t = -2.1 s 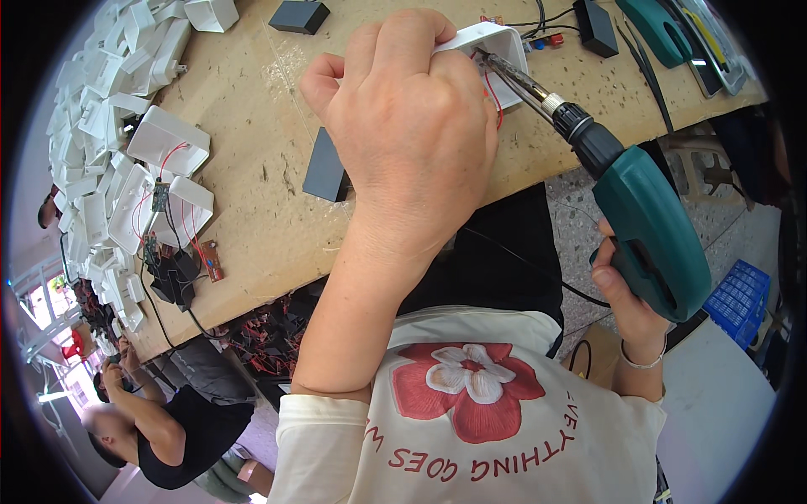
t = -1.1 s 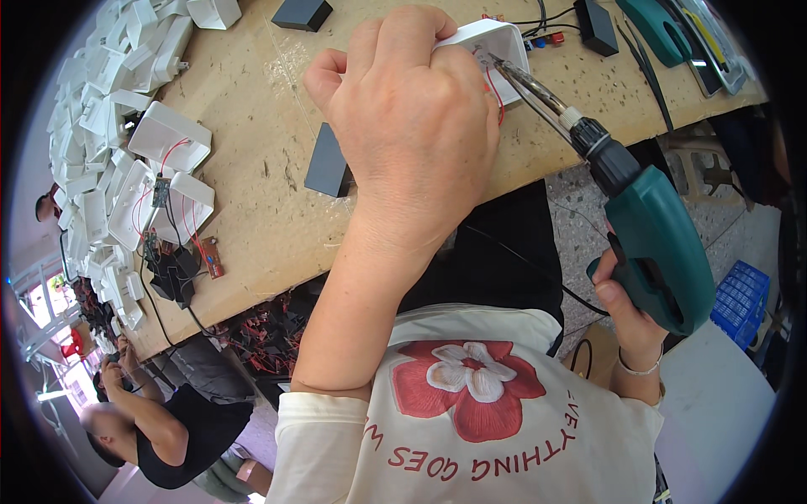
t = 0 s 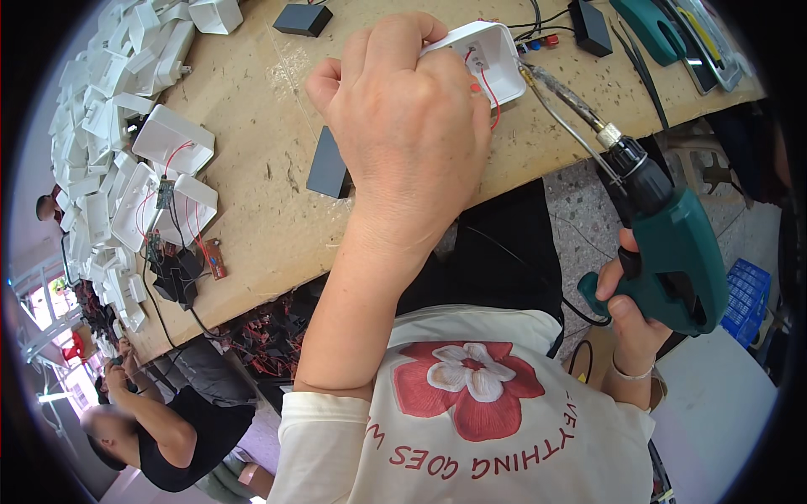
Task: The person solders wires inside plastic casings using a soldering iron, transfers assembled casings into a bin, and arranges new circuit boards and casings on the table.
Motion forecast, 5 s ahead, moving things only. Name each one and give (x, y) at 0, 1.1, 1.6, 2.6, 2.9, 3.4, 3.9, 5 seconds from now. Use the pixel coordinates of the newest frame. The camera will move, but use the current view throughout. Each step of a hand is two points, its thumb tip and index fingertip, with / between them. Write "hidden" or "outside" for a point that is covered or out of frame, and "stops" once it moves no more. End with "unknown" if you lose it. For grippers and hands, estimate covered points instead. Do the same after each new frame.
green soldering gun: (675, 252) (717, 267) (727, 257) (729, 232) (727, 236) (722, 254) (727, 264) (656, 70)
white wired plastic casing: (477, 66) (421, 92) hidden outside hidden hidden hidden hidden
left hand: (454, 86)/(447, 65) (409, 122)/(373, 63) unknown
right hand: (606, 301)/(636, 228) (668, 303)/(699, 241) (693, 281)/(710, 234) (703, 252)/(713, 216) (701, 256)/(713, 221) (700, 269)/(709, 242) (706, 278)/(711, 252) (651, 201)/(602, 61)

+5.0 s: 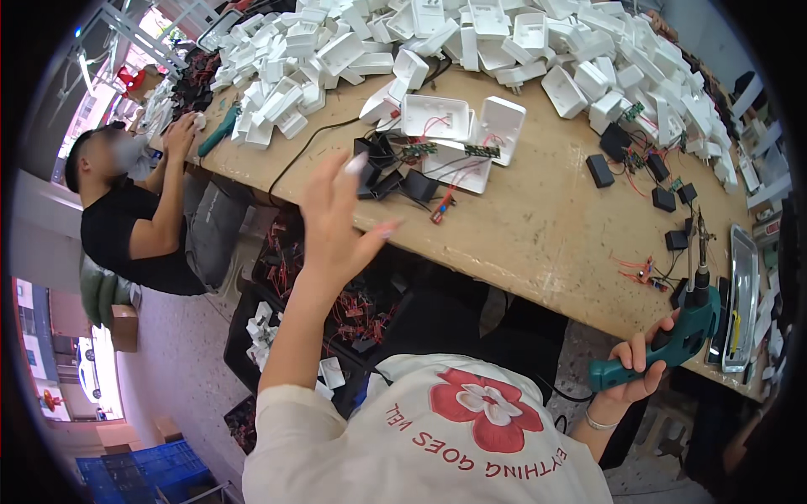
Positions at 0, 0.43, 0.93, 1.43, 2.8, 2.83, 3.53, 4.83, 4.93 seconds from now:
green soldering gun: (691, 324) (685, 278) (669, 254) (661, 256) (641, 212) (638, 212) (652, 238) (644, 241) (643, 238)
white wired plastic casing: (435, 118) (432, 123) (429, 129) (343, 108) (208, 331) (216, 339) hidden hidden hidden
white wired plastic casing: (499, 130) (499, 130) (499, 130) (426, 115) hidden hidden hidden hidden hidden
white wired plastic casing: (383, 101) (383, 101) (383, 101) (383, 101) (383, 101) (383, 101) (383, 101) (233, 375) (250, 385)
white wired plastic casing: (458, 166) (458, 166) (458, 166) (409, 160) (441, 138) stops
left hand: (396, 218)/(364, 160) (464, 153)/(464, 98) (426, 154)/(421, 126) (355, 114)/(339, 100) (198, 336)/(198, 327) (205, 346)/(206, 338) (327, 176)/(297, 124) (229, 369)/(221, 360) (249, 385)/(239, 368)
right hand: (656, 368)/(675, 308) (657, 320)/(672, 260) (637, 301)/(647, 237) (638, 301)/(644, 241) (627, 262)/(622, 206) (625, 261)/(620, 204) (629, 291)/(632, 226) (627, 285)/(623, 229) (627, 284)/(623, 228)

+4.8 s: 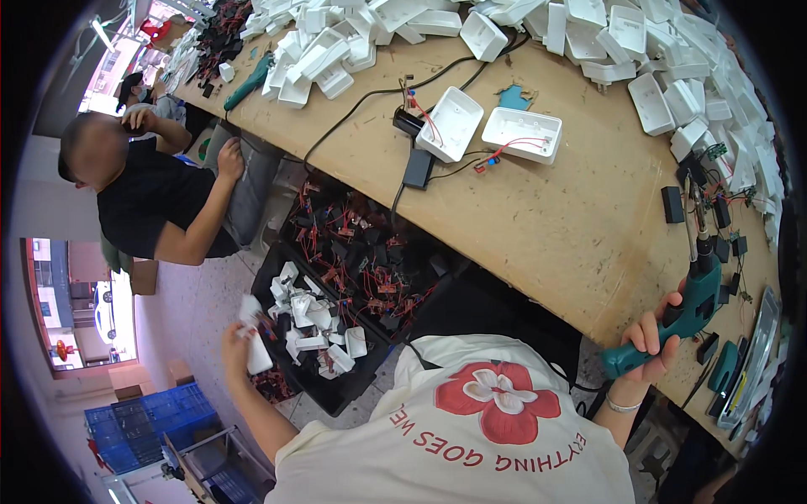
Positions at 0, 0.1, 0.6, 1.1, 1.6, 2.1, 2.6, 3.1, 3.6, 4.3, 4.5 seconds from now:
green soldering gun: (697, 300) (697, 297) (694, 297) (695, 294) (695, 290) (697, 282) (696, 285) (697, 297) (697, 313) (714, 300) (705, 290)
white wired plastic casing: (255, 343) (271, 351) hidden hidden hidden hidden hidden hidden hidden hidden hidden
white wired plastic casing: (450, 123) (450, 123) (460, 114) (495, 100) (494, 95) (286, 220) (313, 324) hidden hidden hidden hidden
white wired plastic casing: (522, 134) (522, 134) (522, 134) (522, 134) (531, 108) (291, 252) (326, 333) hidden hidden hidden hidden
white wired plastic casing: hidden hidden hidden hidden hidden hidden (406, 99) (402, 113) (437, 86) (624, 237) (616, 233)
left hand: (250, 334)/(242, 324) (270, 350)/(260, 331) (455, 152)/(467, 141) (517, 136)/(527, 117) (526, 138)/(521, 132) (269, 282)/(253, 234) (323, 334)/(312, 321) (400, 127)/(391, 103) (406, 49)/(427, 52) (594, 235)/(620, 224) (617, 233)/(633, 230)

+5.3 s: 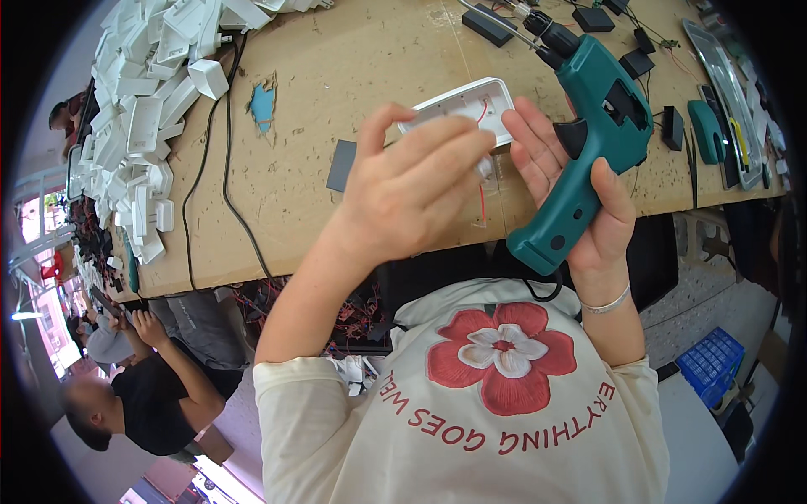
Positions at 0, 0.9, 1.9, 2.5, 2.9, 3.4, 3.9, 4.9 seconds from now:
green soldering gun: (605, 107) (603, 112) (629, 136) (651, 266) (617, 254) (613, 247) stops
white wired plastic casing: (460, 116) (462, 114) (477, 103) (485, 107) stops
left hand: (465, 180)/(469, 173) (469, 175)/(474, 169) (465, 129)/(459, 126) (490, 116)/(495, 104) (489, 107)/(495, 98) (487, 110)/(488, 102) stops
right hand: (601, 156)/(556, 97) (596, 155)/(556, 99) (612, 193)/(585, 112) (595, 309)/(616, 239) (561, 304)/(588, 239) (553, 296)/(578, 244) (552, 298)/(576, 248) (551, 294)/(567, 274)

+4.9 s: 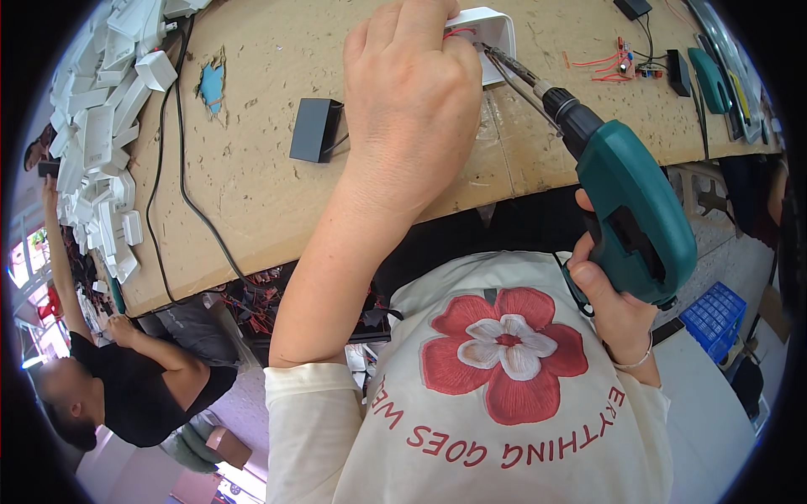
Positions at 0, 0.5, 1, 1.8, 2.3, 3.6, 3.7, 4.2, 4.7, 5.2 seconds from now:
green soldering gun: (633, 204) (630, 204) (642, 217) (663, 236) (640, 212) (634, 201) (634, 199) (644, 215) (666, 243) (642, 223)
left hand: (470, 40)/(471, 36) (476, 45)/(479, 36) (454, 49)/(452, 41) (450, 50)/(456, 38) (478, 34)/(481, 22) unknown
right hand: (570, 263)/(586, 238) (567, 269)/(594, 194) (572, 284)/(598, 206) (587, 294)/(613, 216) (573, 278)/(598, 206) (569, 269)/(589, 202) (569, 269)/(590, 201) (575, 282)/(603, 209) (593, 296)/(617, 225) (576, 283)/(602, 211)

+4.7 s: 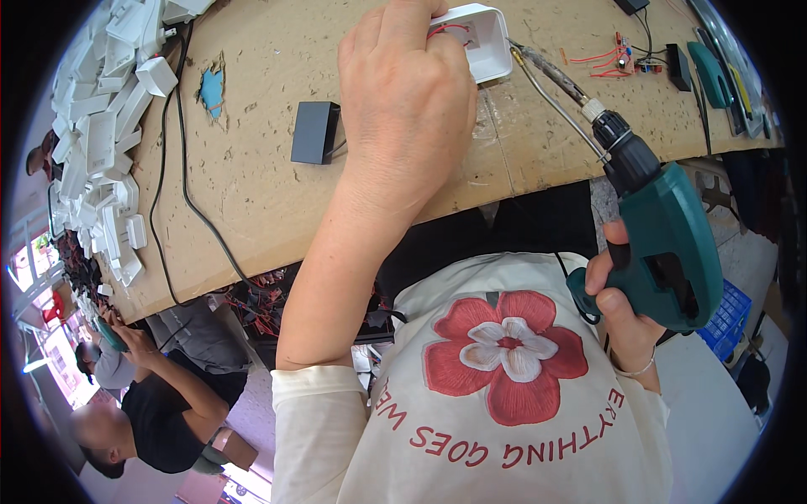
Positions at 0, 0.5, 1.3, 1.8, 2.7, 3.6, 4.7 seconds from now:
green soldering gun: (668, 239) (643, 219) (641, 213) (688, 225) (669, 196) (743, 200) (770, 284)
white wired plastic casing: (468, 45) (466, 48) (463, 49) (462, 44) (573, 41) (425, 63) (183, 124)
left hand: (462, 46)/(464, 35) (471, 45)/(470, 35) (469, 45)/(464, 38) (446, 73)/(442, 59) outside (415, 109)/(388, 20) (94, 127)/(81, 117)
right hand: (595, 295)/(618, 221) (578, 282)/(603, 208) (577, 279)/(605, 203) (634, 285)/(642, 203) (663, 229)/(647, 180) (730, 259)/(726, 168) (761, 318)/(767, 249)

